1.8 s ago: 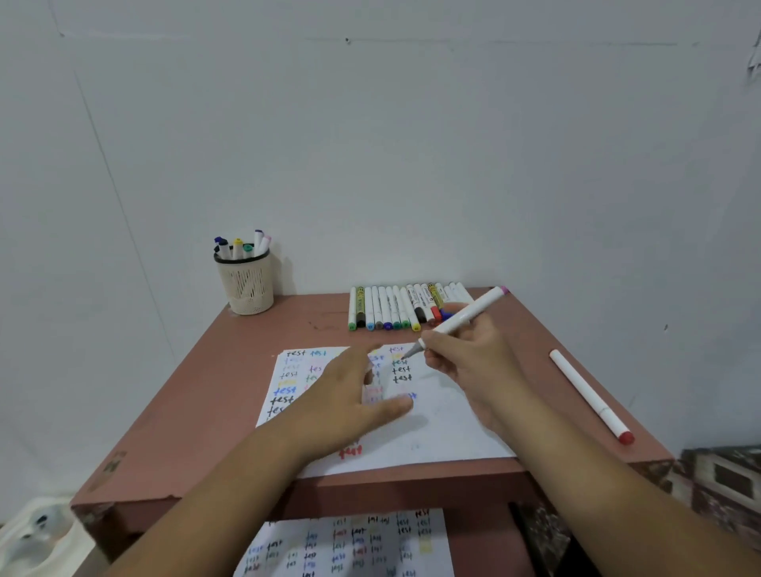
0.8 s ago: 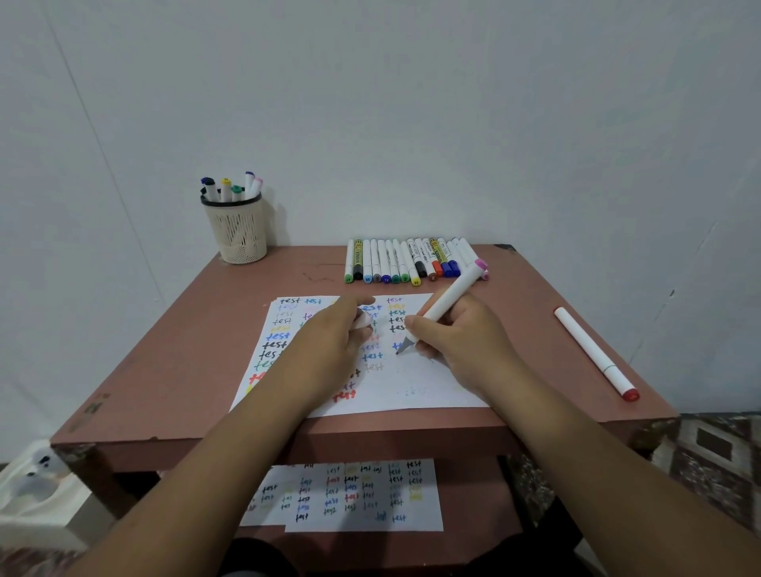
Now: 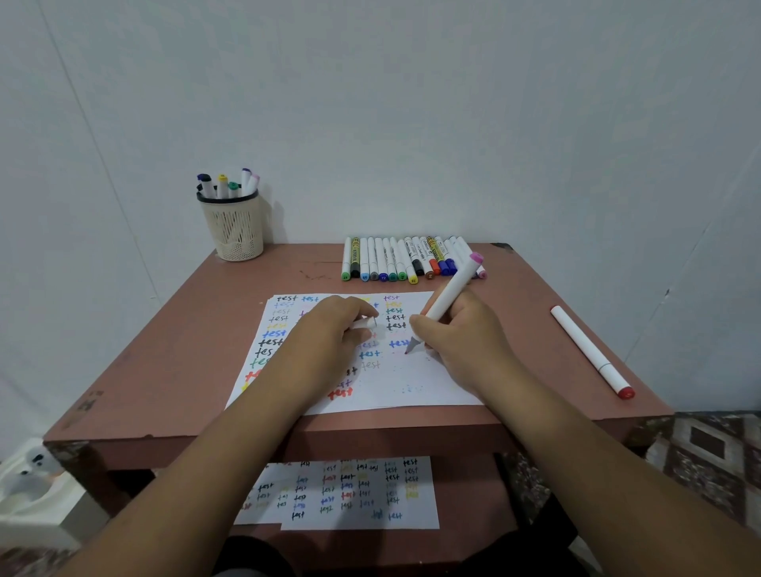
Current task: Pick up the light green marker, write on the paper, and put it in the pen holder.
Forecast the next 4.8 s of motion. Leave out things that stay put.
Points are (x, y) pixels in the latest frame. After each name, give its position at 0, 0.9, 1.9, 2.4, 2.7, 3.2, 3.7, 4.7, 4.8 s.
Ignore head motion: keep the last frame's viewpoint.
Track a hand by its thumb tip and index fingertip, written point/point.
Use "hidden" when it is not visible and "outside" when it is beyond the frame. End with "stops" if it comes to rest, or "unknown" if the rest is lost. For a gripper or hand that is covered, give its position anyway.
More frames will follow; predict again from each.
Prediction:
white marker with pink end: (448, 296) (456, 294) (444, 307) (438, 312) (453, 294) (542, 268) (555, 315) hidden hidden
left hand: (364, 323)/(375, 308) (369, 326)/(375, 318) (379, 337)/(386, 330) (375, 339)/(377, 331) (404, 361)/(385, 318) (440, 336)/(412, 327) (540, 346)/(520, 319) (433, 320)/(423, 292) (384, 308)/(376, 286)
right hand: (411, 314)/(420, 315) (420, 315)/(430, 314) (397, 331)/(405, 312) (388, 335)/(399, 321) (414, 309)/(420, 296) (538, 265)/(521, 269) (572, 318)/(560, 306) (523, 290)/(526, 298) (485, 276)/(483, 285)

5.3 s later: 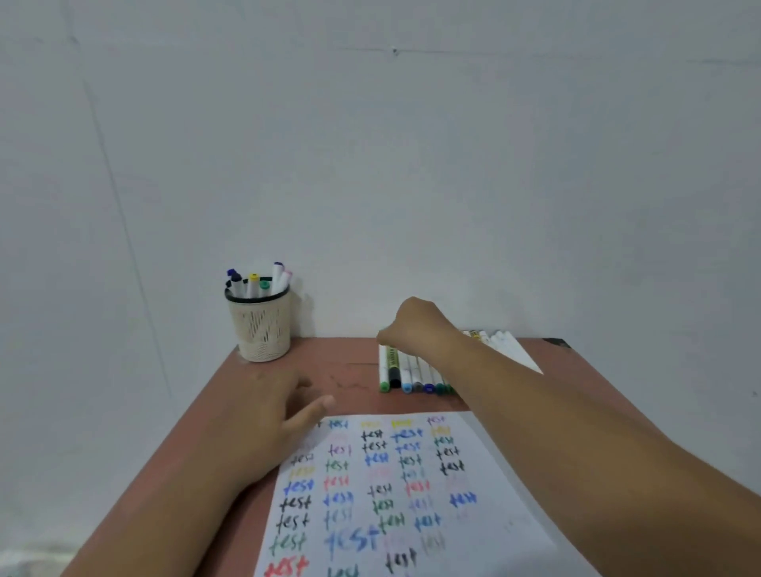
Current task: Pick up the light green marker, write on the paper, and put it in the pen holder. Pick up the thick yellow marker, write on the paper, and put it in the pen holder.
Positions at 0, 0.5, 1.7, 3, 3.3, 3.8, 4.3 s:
white marker with light green end: (383, 368) (367, 357) (535, 416) (527, 452) (530, 450) (543, 449) (554, 455)
left hand: (332, 394)/(313, 392) (319, 389)/(303, 393) (448, 450)/(440, 437) (421, 482)/(431, 456) (421, 482)/(429, 451) (430, 487)/(430, 467) (440, 498)/(441, 474)
right hand: (390, 339)/(404, 333) (365, 341)/(373, 337) (502, 410)/(498, 401) (471, 468)/(480, 479) (475, 467)/(485, 475) (482, 460)/(496, 469) (488, 458)/(495, 458)

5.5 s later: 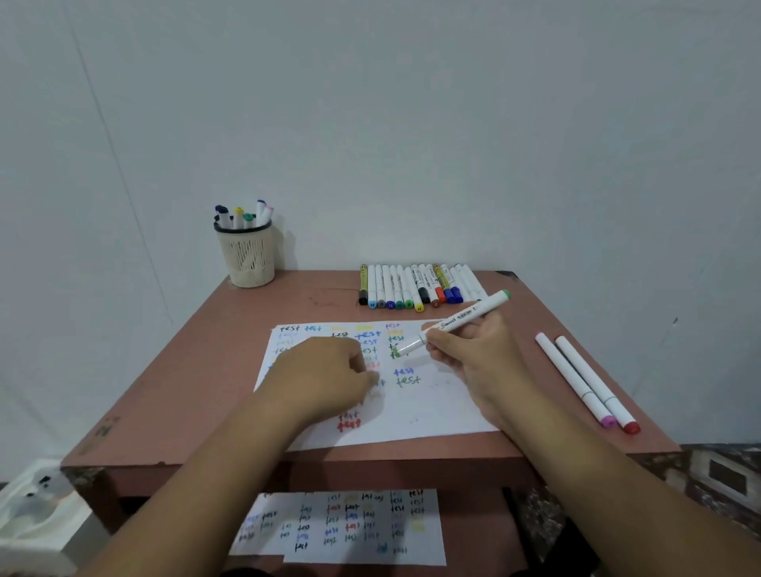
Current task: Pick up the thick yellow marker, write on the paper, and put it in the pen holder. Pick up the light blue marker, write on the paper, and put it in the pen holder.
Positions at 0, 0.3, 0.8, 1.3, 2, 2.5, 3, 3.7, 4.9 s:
white marker with light green end: (454, 322) (430, 266) (298, 168) (255, 200) (250, 216) stops
thick yellow marker with black cap: (364, 284) (364, 284) (364, 284) (364, 284) (364, 284) (351, 285) (362, 260) (458, 320) (454, 347)
left hand: (376, 367)/(358, 374) (348, 314)/(347, 325) (272, 272)/(263, 262) (273, 274)/(263, 262) (308, 283)/(296, 262) (316, 292)/(307, 270) (340, 279)/(347, 262) (392, 329)/(400, 315) (361, 357)/(373, 353)
right hand: (429, 332)/(452, 313) (428, 263)/(422, 265) (304, 168)/(313, 156) (255, 205)/(265, 213) (335, 235)/(343, 240) (351, 276)/(354, 273) (362, 259)/(359, 261) (456, 307)/(442, 317) (416, 361)/(428, 369)

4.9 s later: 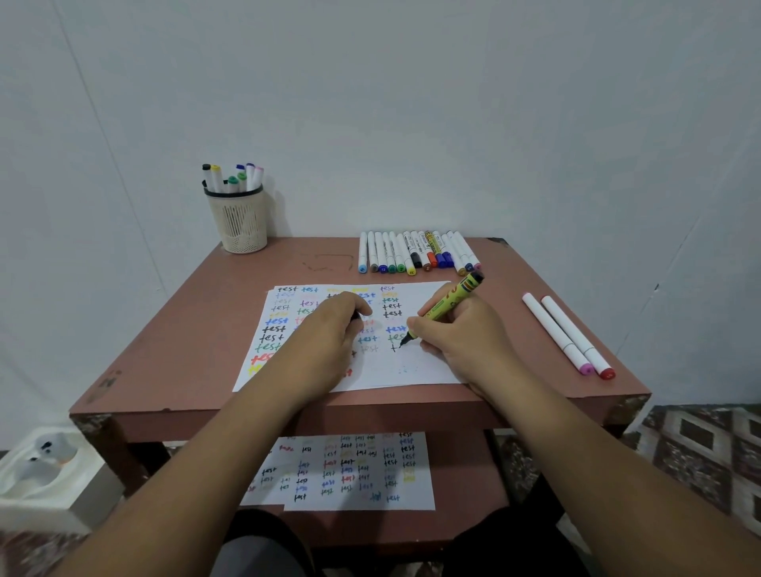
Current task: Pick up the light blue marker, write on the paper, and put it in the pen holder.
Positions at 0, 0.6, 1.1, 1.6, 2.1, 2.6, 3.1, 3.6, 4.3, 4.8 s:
thick yellow marker with black cap: (445, 305) (450, 302) (453, 301) (437, 308) (422, 317) (440, 300) (363, 187) (265, 137) (245, 183) (245, 183)
left hand: (356, 316)/(368, 311) (365, 324)/(373, 301) (372, 331)/(382, 317) (377, 336)/(376, 321) (373, 338)/(376, 329) (382, 336)/(357, 344) (302, 256)/(301, 258) (265, 246)/(256, 235) (274, 245)/(267, 234) (309, 255)/(302, 239)
right hand: (409, 319)/(420, 326) (411, 316)/(426, 319) (415, 314)/(427, 318) (412, 323)/(415, 311) (395, 330)/(396, 317) (421, 314)/(432, 286) (382, 180)/(387, 177) (279, 129)/(283, 115) (261, 177)/(259, 159) (366, 241)/(370, 239)

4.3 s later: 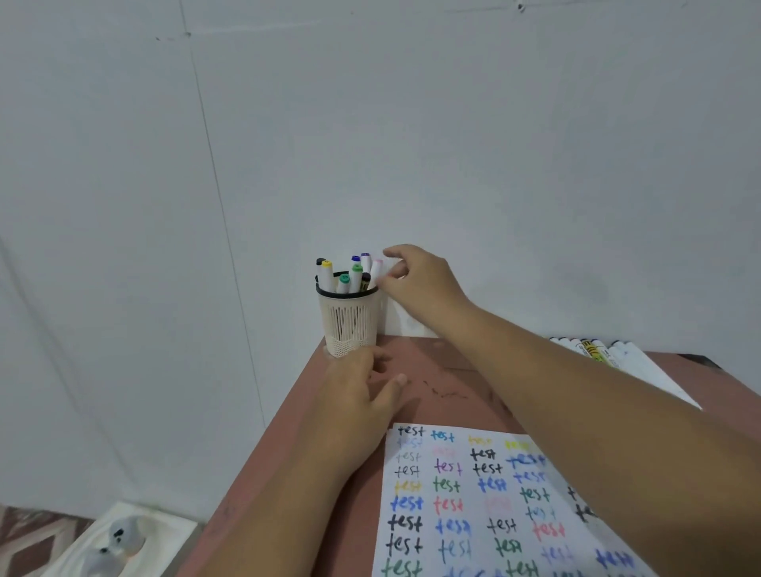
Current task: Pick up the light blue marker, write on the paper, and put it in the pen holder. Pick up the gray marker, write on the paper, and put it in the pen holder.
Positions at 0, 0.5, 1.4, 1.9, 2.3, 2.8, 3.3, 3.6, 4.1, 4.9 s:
white marker with light blue end: (514, 382) (511, 378) (600, 391) outside outside outside outside outside outside outside
left hand: (402, 372)/(392, 353) (459, 402)/(437, 364) (524, 409)/(529, 380) outside/(656, 504) (553, 553)/(571, 504) (577, 576)/(578, 540) (570, 569)/(572, 522) (574, 571)/(567, 523) outside/(596, 553) outside/(598, 570)
right hand: (384, 276)/(382, 254) (512, 358)/(522, 360) (556, 377)/(540, 382) (736, 492)/(718, 511) outside/(725, 556) outside outside outside outside outside

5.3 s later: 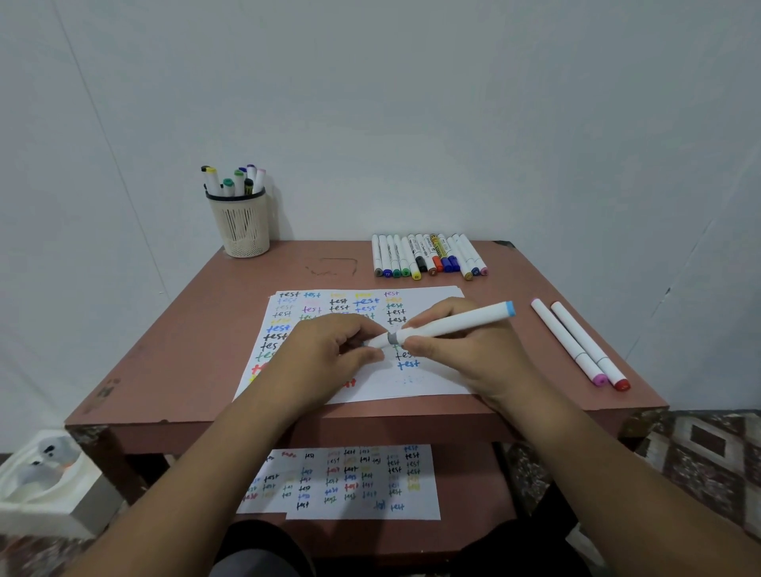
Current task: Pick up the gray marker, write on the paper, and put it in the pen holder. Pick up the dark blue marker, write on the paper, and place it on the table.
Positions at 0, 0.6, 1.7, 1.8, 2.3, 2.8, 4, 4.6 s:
white marker with light blue end: (446, 324) (436, 328) (266, 127) (259, 142) (242, 177) stops
white marker with gray end: (376, 255) (376, 255) (376, 255) (376, 255) (376, 255) (376, 255) (365, 226) (398, 238)
left hand: (379, 352)/(389, 335) (390, 354)/(387, 338) (255, 231)/(244, 224) (259, 233)/(248, 226) (273, 239)/(266, 231) (327, 255)/(315, 224) (325, 257)/(324, 249) (370, 256)/(370, 271)
right hand: (405, 344)/(411, 327) (400, 352)/(405, 333) (287, 125)/(286, 128) (276, 139)/(277, 144) (249, 188)/(258, 195) (348, 211)/(357, 214) (359, 232)/(356, 233) (372, 253)/(368, 254)

